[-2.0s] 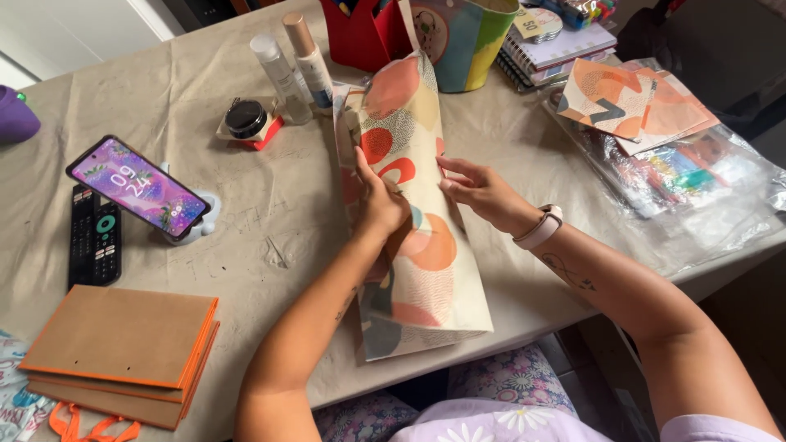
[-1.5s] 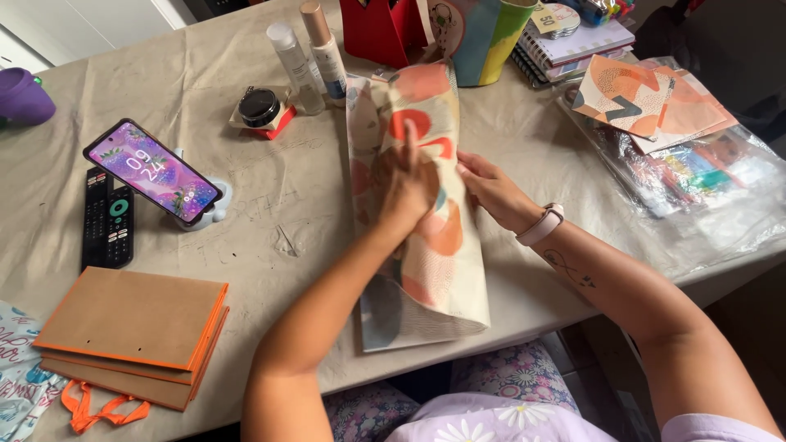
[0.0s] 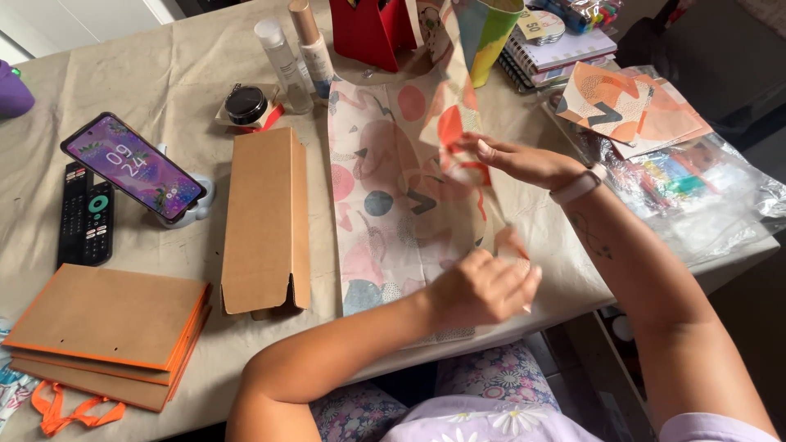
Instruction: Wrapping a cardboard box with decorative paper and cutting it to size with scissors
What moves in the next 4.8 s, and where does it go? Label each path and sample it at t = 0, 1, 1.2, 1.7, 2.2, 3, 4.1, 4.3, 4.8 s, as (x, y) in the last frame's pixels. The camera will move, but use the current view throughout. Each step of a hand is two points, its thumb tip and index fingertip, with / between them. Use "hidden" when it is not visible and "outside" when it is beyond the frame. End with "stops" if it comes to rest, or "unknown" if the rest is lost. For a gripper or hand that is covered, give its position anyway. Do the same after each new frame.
patterned wrapping paper: (411, 203) (430, 208) (425, 201) (423, 195) (426, 203) (436, 209) (410, 228) stops
left hand: (524, 293)/(536, 276) (464, 311)/(433, 243) (438, 244)/(441, 208) (468, 189)/(468, 200) (488, 189)/(497, 187) (510, 217)/(505, 201) (328, 173)/(315, 136) (434, 163)/(418, 127) (469, 157)/(448, 122)
right hand: (468, 142)/(454, 141) (422, 60)/(422, 66) (424, 31)/(429, 42) (435, 44)/(437, 54) (450, 86)/(431, 83) (489, 133)/(483, 114) (447, 131)/(443, 108) (444, 135)/(445, 119) (442, 44)/(436, 51)

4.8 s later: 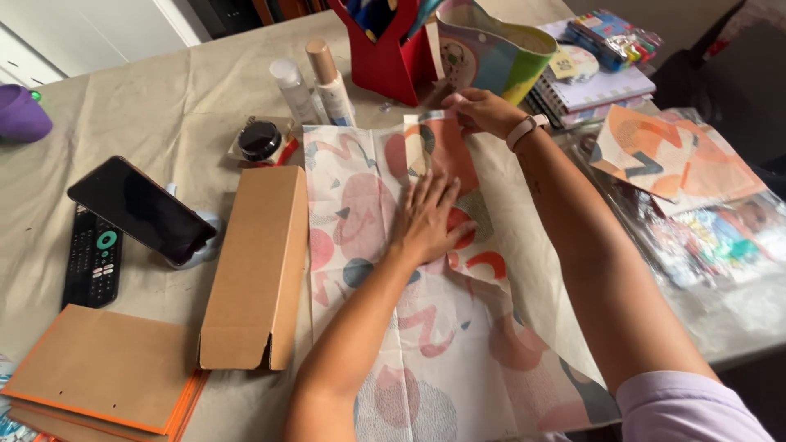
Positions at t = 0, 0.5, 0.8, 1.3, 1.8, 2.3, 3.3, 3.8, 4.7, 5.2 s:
left hand: (479, 221)/(457, 179) (478, 227)/(460, 180) (474, 225)/(457, 178) (486, 235)/(470, 198) (434, 186)/(444, 172) (392, 147)/(384, 142) (320, 136)/(317, 134) (309, 141)/(310, 135) (381, 97)/(376, 83) (424, 134)/(432, 120)
right hand: (454, 94)/(448, 99) (442, 75)/(457, 111) (451, 112)/(462, 122) (457, 121)/(450, 117) (427, 151)/(425, 128) (426, 150)/(434, 123) (421, 153)/(431, 117) (453, 120)/(458, 103) (453, 109)/(460, 91) (447, 121)/(446, 96)

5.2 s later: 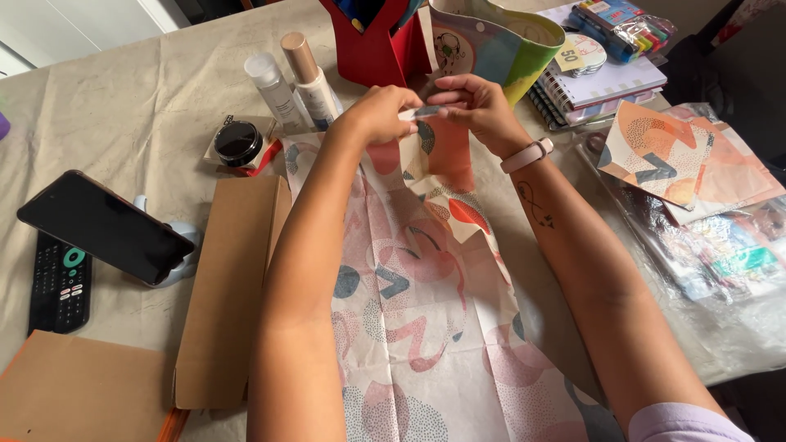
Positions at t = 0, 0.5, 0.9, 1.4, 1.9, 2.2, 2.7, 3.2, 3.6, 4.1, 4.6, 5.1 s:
patterned wrapping paper: (411, 276) (412, 279) (414, 271) (410, 275) (411, 272) (417, 278) (416, 278) (415, 271) (426, 261) (419, 271) (417, 276) (408, 270)
left hand: (414, 129)/(422, 112) (400, 112)/(405, 116) (431, 98)/(417, 109) (403, 123)/(404, 118) (402, 112)/(389, 99) (408, 111)/(407, 103) (410, 124)/(410, 117) (441, 125)/(440, 116) (496, 165)/(468, 125) (504, 190)/(484, 175) (521, 232)/(485, 182) (522, 240)/(486, 185)
right hand: (439, 114)/(437, 86) (431, 118)/(434, 119) (430, 104)/(440, 101) (445, 118)/(449, 110) (462, 85)/(458, 70) (452, 120)/(424, 109) (440, 221)/(426, 185) (461, 271)/(443, 221) (492, 284)/(468, 248) (637, 423)/(660, 321) (568, 402)/(575, 361) (558, 388)/(542, 348)

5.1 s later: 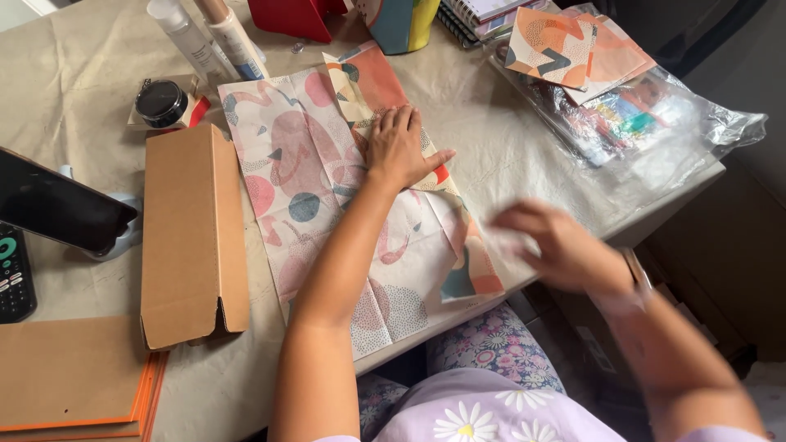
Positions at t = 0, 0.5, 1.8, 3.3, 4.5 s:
patterned wrapping paper: (359, 203) (359, 199) (361, 205) (371, 201) (378, 203)
left hand: (454, 151)/(416, 110) (441, 137)/(417, 107) (439, 140)/(417, 107) (353, 34)/(340, 15) (364, 82)/(353, 64)
right hand: (495, 252)/(478, 225) (482, 218)/(455, 211) (516, 215)/(502, 201) outside unknown

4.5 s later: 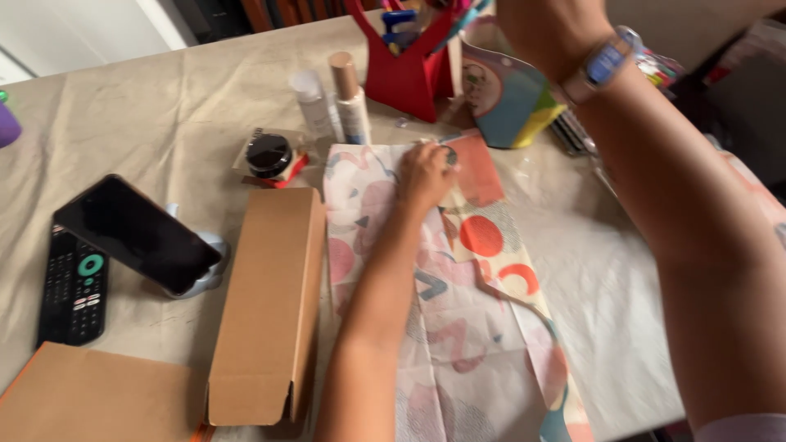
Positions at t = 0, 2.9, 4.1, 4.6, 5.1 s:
patterned wrapping paper: (442, 289) (514, 172) (541, 175) stops
black-handled scissors: hidden hidden (639, 372) (627, 354) (633, 369)
left hand: (454, 167)/(446, 148) (565, 247)/(537, 250) (595, 230)/(587, 237) (606, 239)/(596, 247) (599, 235)/(589, 242)

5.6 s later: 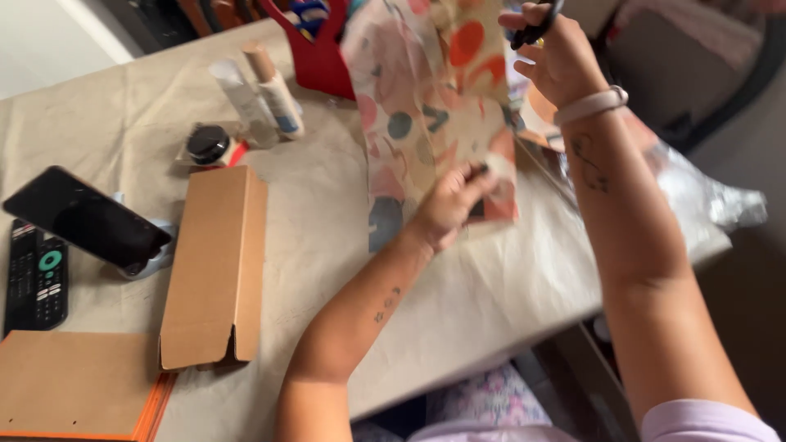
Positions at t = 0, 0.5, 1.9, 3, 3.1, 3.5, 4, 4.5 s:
patterned wrapping paper: (436, 123) (495, 130) (376, 53) (348, 84) (355, 87) (361, 98) stops
black-handled scissors: (538, 22) hidden hidden (428, 51) (446, 120) (450, 226) (435, 211) (434, 210)
left hand: (493, 177)/(499, 176) (526, 219)/(521, 216) (423, 150)/(425, 143) (382, 135)/(380, 114) (384, 137)/(379, 119) (384, 150)/(371, 121) (399, 164)/(382, 125) (398, 165)/(380, 125)
right hand: (524, 12)/(508, 22) (468, 38)/(489, 53) (473, 142)/(483, 149) (431, 95)/(435, 115) (469, 155)/(465, 183) (477, 261)/(467, 289) (451, 250)/(455, 281) (448, 249)/(456, 277)

